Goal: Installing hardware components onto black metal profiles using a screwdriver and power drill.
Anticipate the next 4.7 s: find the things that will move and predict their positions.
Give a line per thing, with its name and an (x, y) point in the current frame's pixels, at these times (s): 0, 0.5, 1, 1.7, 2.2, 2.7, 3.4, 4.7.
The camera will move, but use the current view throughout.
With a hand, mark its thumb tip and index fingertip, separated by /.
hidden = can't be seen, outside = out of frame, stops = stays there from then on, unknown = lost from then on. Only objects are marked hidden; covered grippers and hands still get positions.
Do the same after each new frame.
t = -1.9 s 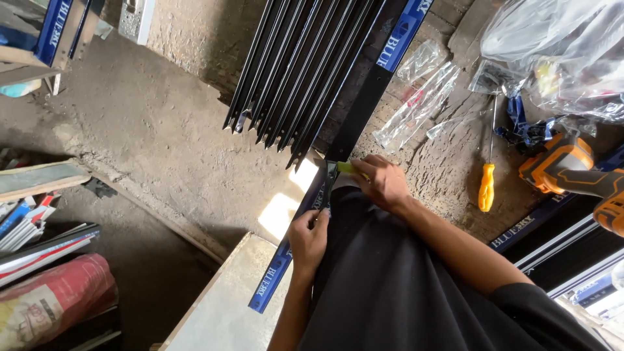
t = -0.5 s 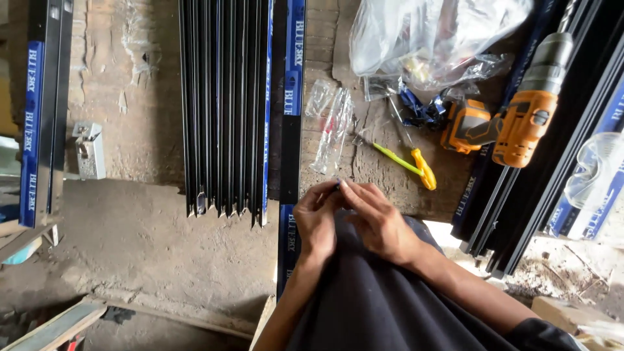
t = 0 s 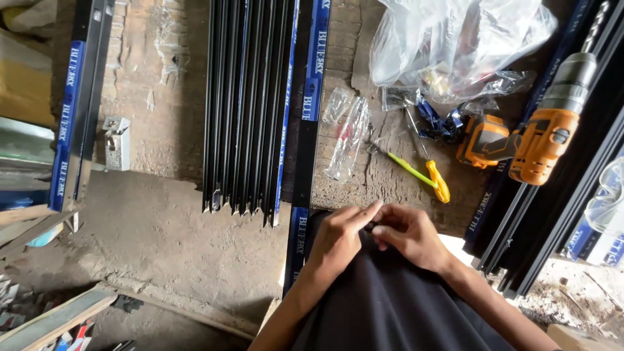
black metal profile with blue tape and slot: (303, 164) (308, 155) (310, 158) (313, 148) (315, 148) (313, 139) (305, 142) (299, 136)
green utility knife: (406, 166) (406, 166) (401, 160) (423, 157) (417, 152) (377, 127) (342, 120) (329, 115)
left hand: (366, 219)/(381, 208) (314, 209)/(299, 184) (296, 213)/(295, 204) (322, 129)/(318, 125) (319, 127)/(320, 128) (322, 125)/(324, 124) (314, 127)/(314, 127) (295, 132)/(301, 131)
right hand: (372, 230)/(372, 223) (426, 165)/(421, 150) (416, 181)/(409, 163) (427, 181)/(418, 157) (421, 177)/(412, 152) (384, 146)/(372, 129) (353, 125)/(331, 122) (334, 122)/(315, 112)

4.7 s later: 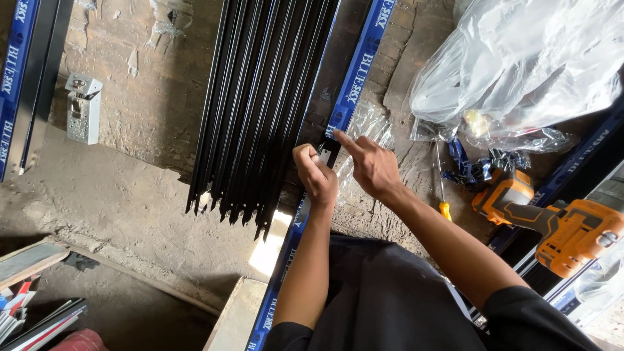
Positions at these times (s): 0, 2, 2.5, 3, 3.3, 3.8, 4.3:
black metal profile with blue tape and slot: (320, 168) hidden hidden (338, 154) (338, 154) (334, 162) (331, 164)
green utility knife: (359, 151) (363, 127) (363, 141) (397, 216) (383, 230) (337, 214) (340, 217)
scrap of blue protective tape: (317, 156) hidden hidden hidden (315, 209) (312, 215) (308, 224)
right hand: (357, 148)/(337, 132) (337, 157)/(372, 113) (344, 164)/(363, 133) (399, 223)/(399, 200) (389, 234)/(382, 222) (345, 221)/(336, 209) (346, 220)/(337, 210)

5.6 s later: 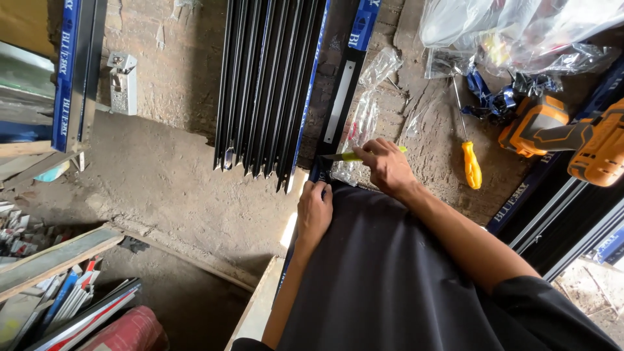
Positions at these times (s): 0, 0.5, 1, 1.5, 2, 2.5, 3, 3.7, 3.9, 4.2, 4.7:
green utility knife: (355, 156) (412, 117) (428, 145) stops
scrap of blue protective tape: (321, 172) (324, 186) (362, 181) (417, 175) (437, 193) (425, 195) (414, 197) hidden hidden hidden hidden
clear plastic sleeve with red label: (359, 132) (359, 132) (359, 132) (359, 132) (359, 132) (359, 132) (359, 132) (383, 134) (393, 126) (399, 102) hidden
left hand: (328, 187)/(326, 186) (325, 192)/(326, 178) (328, 192)/(333, 145) (433, 179)/(412, 136) (454, 195)/(467, 180) (410, 166)/(412, 184) (419, 190)/(415, 195) (371, 139)/(370, 143) (390, 126)/(384, 116) (403, 106)/(399, 89) (505, 68)/(500, 81)
right hand: (365, 155)/(352, 153) (417, 133)/(415, 118) (448, 166)/(450, 143) (423, 181)/(421, 172) (423, 211)/(409, 202) (409, 218)/(421, 171) (422, 198)/(417, 187) (454, 184)/(459, 156) (455, 192)/(458, 169) (448, 170)/(449, 143) (459, 117)/(478, 99)

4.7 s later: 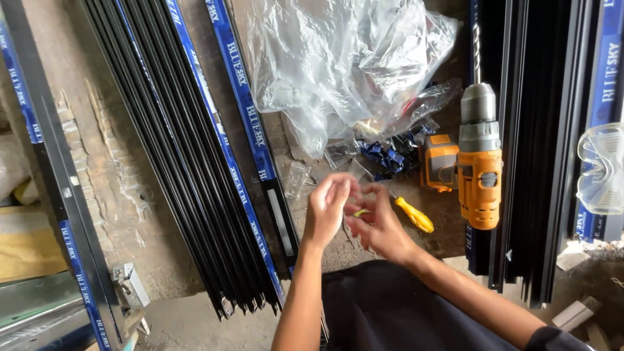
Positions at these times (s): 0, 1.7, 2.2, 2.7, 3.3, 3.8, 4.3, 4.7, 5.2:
large translucent plastic bag: (346, 68) (351, 70) (357, 81) (345, 77) (337, 142) stops
slim black metal latch: hidden hidden hidden hidden (365, 343) outside outside outside (375, 342)
clear plastic sleeve with red label: hidden hidden hidden hidden (359, 293) (341, 306) outside outside (384, 296)
left hand: (350, 179)/(358, 181) (324, 78)/(334, 67) (348, 95)/(361, 85) (326, 98)/(336, 88) (357, 338)/(365, 315) (324, 320)/(315, 320) outside outside outside
right hand: (348, 219)/(359, 191) (391, 227)/(380, 199) (403, 224)/(390, 198) (398, 232)/(389, 209) (358, 319)/(354, 304) outside/(334, 342) outside outside (376, 287)/(372, 292)

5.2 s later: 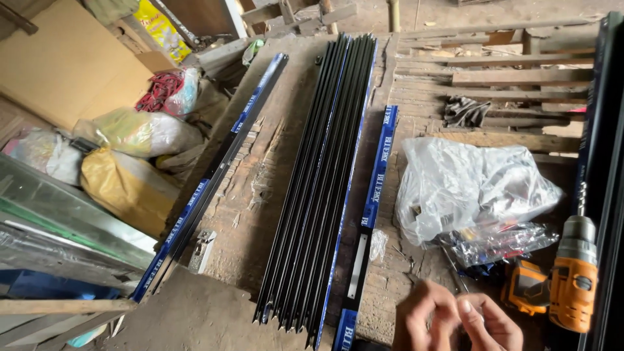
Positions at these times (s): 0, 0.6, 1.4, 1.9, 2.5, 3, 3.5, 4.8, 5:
slim black metal latch: (454, 343) (440, 333) outside (545, 349) (451, 320) (406, 288) (412, 296) (399, 291) (399, 291)
clear plastic sleeve with red label: (460, 327) (447, 323) outside (576, 341) (462, 308) (505, 329) (493, 334) stops
small clear packet of screws: hidden hidden hidden hidden outside (405, 320) (417, 328) stops
left hand: (458, 302)/(456, 326) (364, 276)/(370, 289) (329, 216)/(333, 210) (535, 319)/(530, 274) (440, 321)/(451, 315) (401, 308)/(399, 291) (408, 315)/(403, 298) (428, 330)/(412, 318) (425, 332)/(409, 319)
right hand: (461, 306)/(454, 312) (449, 299)/(450, 305) outside outside/(605, 327) (470, 303)/(482, 291) outside/(528, 343) (416, 338)/(420, 304) (424, 338)/(423, 321) (418, 343)/(418, 330)

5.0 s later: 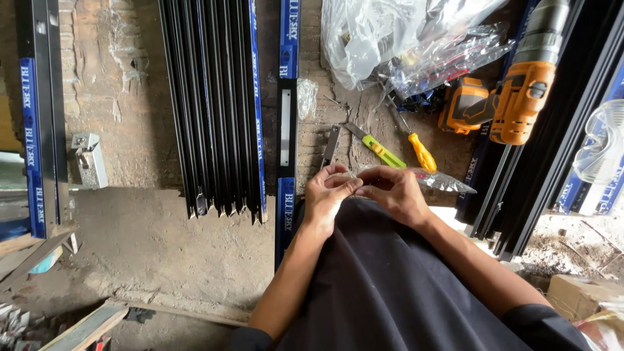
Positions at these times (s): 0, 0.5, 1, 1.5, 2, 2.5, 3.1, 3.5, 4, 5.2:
left hand: (362, 181)/(346, 170) (360, 178)/(347, 168) (356, 178)/(339, 169) (352, 180)/(340, 172) (358, 180)/(348, 173) (358, 182)/(342, 173) (365, 183)/(363, 178) (355, 180)/(359, 180) (355, 180)/(356, 182) (353, 194)/(366, 187)
right hand: (356, 193)/(355, 180) (366, 184)/(361, 179) (364, 184)/(356, 182) (369, 179)/(362, 179) (366, 176)/(363, 177) (365, 174)/(363, 182) (365, 176)/(364, 184) (363, 178)/(365, 181) (368, 184)/(369, 186) (377, 184)/(384, 174)

